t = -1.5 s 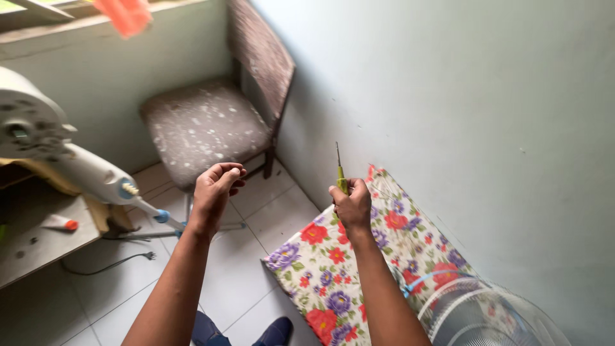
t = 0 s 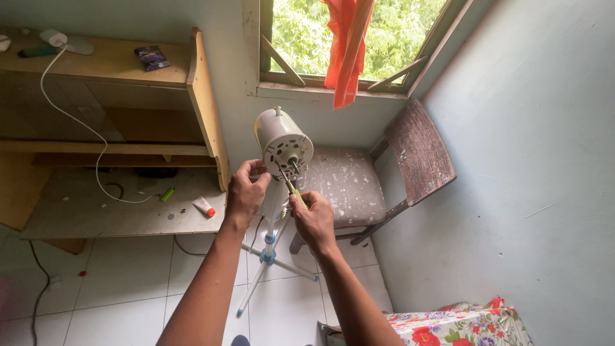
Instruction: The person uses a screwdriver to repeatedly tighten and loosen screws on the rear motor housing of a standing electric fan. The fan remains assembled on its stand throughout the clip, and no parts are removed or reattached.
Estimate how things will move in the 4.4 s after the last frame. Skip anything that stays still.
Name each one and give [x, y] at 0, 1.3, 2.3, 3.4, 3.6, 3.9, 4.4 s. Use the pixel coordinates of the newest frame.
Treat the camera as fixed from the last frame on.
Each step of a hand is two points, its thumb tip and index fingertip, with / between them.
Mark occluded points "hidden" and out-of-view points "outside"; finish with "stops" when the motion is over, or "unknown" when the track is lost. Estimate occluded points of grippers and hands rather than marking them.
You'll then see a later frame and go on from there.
left hand: [267, 173]/[265, 163] [258, 164]/[271, 135] [280, 168]/[288, 173] [279, 172]/[288, 172] [279, 173]/[287, 172] [275, 171]/[287, 172] [274, 161]/[274, 164]
right hand: [292, 196]/[294, 204] [285, 189]/[289, 199] [279, 191]/[294, 194] [286, 190]/[301, 182] [285, 195]/[300, 189] [282, 195]/[296, 185] [298, 197]/[309, 191]

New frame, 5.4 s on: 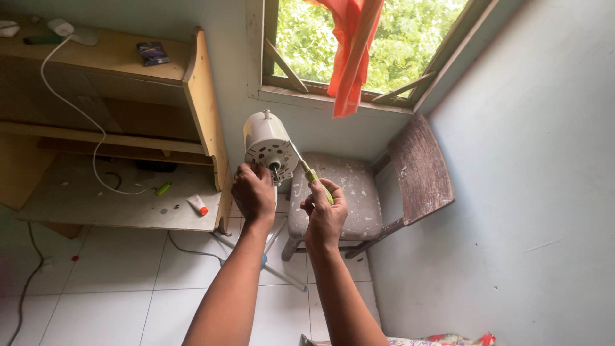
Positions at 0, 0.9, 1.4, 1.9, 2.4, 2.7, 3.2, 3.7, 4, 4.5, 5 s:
yellow-green handled screwdriver: [310, 174] [312, 175] [314, 176] [314, 180] [316, 199] [297, 205] [281, 200] [248, 205] [237, 196] stops
left hand: [263, 165]/[256, 171] [261, 167]/[249, 170] [261, 166]/[252, 169] [265, 169]/[251, 171] [259, 167]/[254, 173] [252, 176]/[260, 174] [269, 179]/[273, 183] [244, 163]/[253, 166] [241, 155]/[252, 153] [246, 155]/[259, 155] [246, 153]/[258, 155]
right hand: [316, 182]/[316, 180] [319, 183]/[319, 181] [321, 184]/[322, 181] [322, 189]/[321, 186] [324, 206]/[323, 204] [309, 211]/[304, 211] [288, 206]/[286, 206] [271, 197]/[272, 196] [265, 175]/[268, 168] [269, 166]/[271, 166] [268, 167]/[272, 168]

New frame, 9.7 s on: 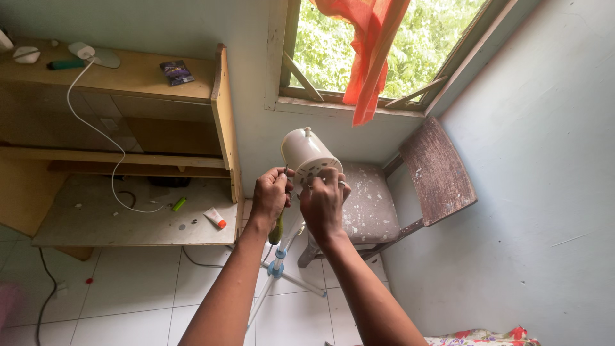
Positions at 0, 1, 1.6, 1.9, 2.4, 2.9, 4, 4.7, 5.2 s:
yellow-green handled screwdriver: [280, 215] [277, 216] [277, 215] [277, 216] [278, 215] [277, 216] [279, 218] [396, 284] outside
left hand: [283, 174]/[294, 175] [283, 175]/[295, 178] [283, 175]/[295, 178] [283, 175]/[295, 178] [283, 174]/[294, 178] [282, 175]/[295, 178] [282, 175]/[293, 178] [417, 248]/[425, 253] outside
right hand: [306, 185]/[311, 186] [307, 187]/[309, 183] [308, 189]/[310, 185] [309, 189]/[310, 187] [306, 187]/[310, 185] [307, 190]/[309, 186] [327, 194]/[327, 193] [494, 299]/[488, 300] outside

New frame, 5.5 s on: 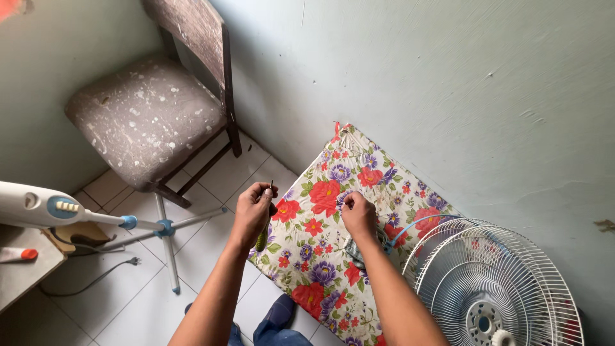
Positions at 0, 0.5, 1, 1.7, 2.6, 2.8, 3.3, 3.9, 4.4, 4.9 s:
yellow-green handled screwdriver: [264, 222] [255, 223] [141, 206] outside outside outside outside outside outside outside
left hand: [270, 188]/[276, 192] [257, 188]/[264, 190] [118, 169]/[130, 166] outside outside outside outside outside outside outside
right hand: [344, 204]/[347, 202] [339, 199]/[343, 198] [170, 187]/[170, 184] outside outside outside outside outside outside outside

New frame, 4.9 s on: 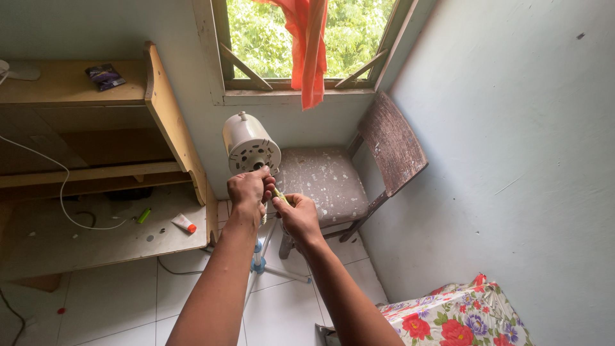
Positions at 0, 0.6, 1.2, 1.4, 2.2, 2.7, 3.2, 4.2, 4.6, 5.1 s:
left hand: [265, 166]/[267, 173] [257, 167]/[266, 177] [268, 178]/[276, 181] stops
right hand: [274, 197]/[274, 204] [287, 191]/[273, 200] [282, 190]/[276, 203] [291, 191]/[281, 209] [281, 195]/[275, 207] [277, 194]/[276, 205] [282, 190]/[275, 204] [274, 195]/[272, 206] [272, 195]/[273, 206] [277, 193]/[271, 206]

